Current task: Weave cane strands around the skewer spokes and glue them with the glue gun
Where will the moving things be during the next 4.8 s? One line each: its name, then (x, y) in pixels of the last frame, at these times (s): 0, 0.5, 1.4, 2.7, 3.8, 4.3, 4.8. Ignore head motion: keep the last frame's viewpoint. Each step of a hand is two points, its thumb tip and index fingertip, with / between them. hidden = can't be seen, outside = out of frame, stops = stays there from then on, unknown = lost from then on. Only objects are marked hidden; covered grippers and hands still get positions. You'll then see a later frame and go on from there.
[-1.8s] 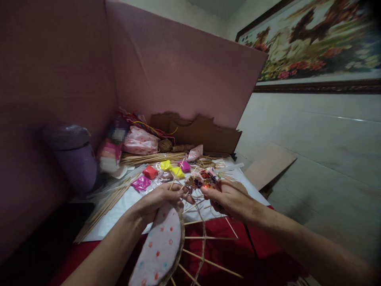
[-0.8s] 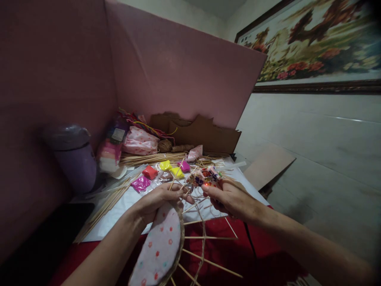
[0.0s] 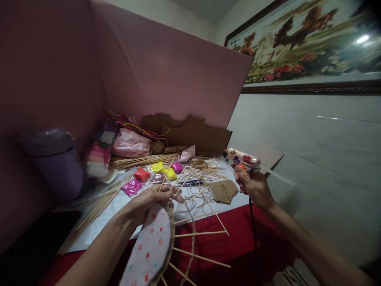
floral-patterned glue gun: (244, 160) (226, 192) (221, 197) stops
left hand: (177, 193)/(181, 194) (175, 191)/(181, 190) (176, 193)/(181, 195) (174, 195)/(179, 194) (177, 191)/(177, 194) (176, 189)/(172, 193) (176, 189)/(171, 193)
right hand: (236, 169)/(235, 178) (231, 198)/(226, 189) (192, 167)/(189, 163) (161, 162)/(161, 164) (160, 164)/(157, 167) stops

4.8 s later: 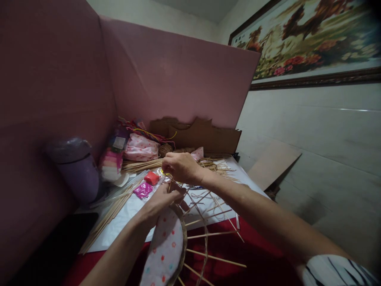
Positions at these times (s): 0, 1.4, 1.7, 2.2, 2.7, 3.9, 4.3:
left hand: (186, 192)/(181, 196) (182, 184)/(182, 194) (179, 187)/(181, 196) (180, 187)/(182, 198) (180, 187)/(182, 198) (182, 184)/(181, 199) (183, 188)/(183, 199)
right hand: (167, 168)/(165, 170) (168, 167)/(167, 168) (174, 164)/(173, 167) (186, 161)/(181, 161) (179, 157)/(172, 158) (177, 175)/(174, 176) (182, 173)/(179, 175)

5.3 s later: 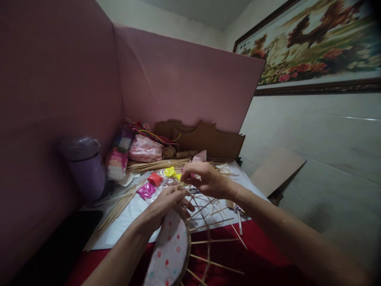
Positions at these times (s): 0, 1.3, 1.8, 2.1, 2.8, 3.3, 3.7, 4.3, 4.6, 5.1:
right hand: (187, 181)/(184, 184) (199, 189)/(195, 194) (191, 189)/(188, 194) (181, 187)/(177, 189) (189, 187)/(186, 191) (206, 192)/(192, 193) (196, 188)/(190, 190) (179, 185)/(175, 186) (176, 186)/(171, 187) (172, 183)/(169, 185)

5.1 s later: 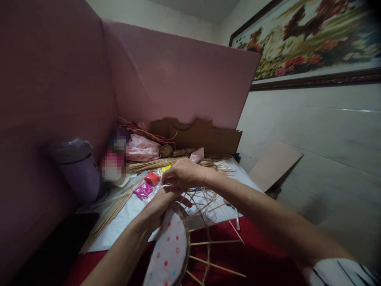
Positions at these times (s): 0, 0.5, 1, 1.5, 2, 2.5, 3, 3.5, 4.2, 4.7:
left hand: (187, 189)/(189, 190) (188, 187)/(189, 189) (187, 187)/(188, 188) (187, 187)/(188, 188) (187, 186)/(188, 188) (185, 189)/(186, 192) (185, 191)/(187, 190) (182, 183)/(185, 189) stops
right hand: (168, 182)/(164, 184) (168, 180)/(166, 182) (173, 175)/(169, 177) (172, 177)/(169, 178) (170, 176)/(168, 178) (177, 185)/(174, 187) (188, 183)/(183, 187) (188, 183)/(181, 185) (197, 170)/(198, 172) (198, 164)/(198, 166)

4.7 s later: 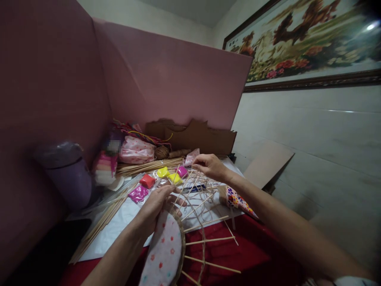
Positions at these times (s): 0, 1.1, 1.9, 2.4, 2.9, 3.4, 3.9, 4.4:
left hand: (176, 185)/(179, 190) (176, 186)/(180, 188) (179, 188)/(180, 191) (183, 198)/(183, 198) (183, 200)/(186, 198) (183, 201)/(187, 199) (182, 200)/(187, 199) (182, 200)/(183, 199)
right hand: (194, 165)/(193, 168) (198, 202)/(198, 205) (198, 203)/(197, 205) (200, 203)/(198, 203) (201, 203)/(197, 204) (202, 200)/(196, 202) (202, 200)/(196, 202) (201, 199)/(196, 198)

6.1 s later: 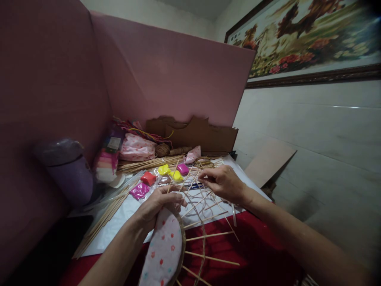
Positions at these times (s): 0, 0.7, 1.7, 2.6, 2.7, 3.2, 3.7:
left hand: (183, 197)/(185, 190) (182, 197)/(185, 190) (183, 197)/(186, 191) (184, 198)/(185, 190) (183, 198)/(185, 189) (173, 182)/(183, 186) (177, 182)/(183, 186)
right hand: (203, 180)/(200, 182) (194, 161)/(195, 163) (198, 181)/(199, 182) (198, 198)/(197, 202) stops

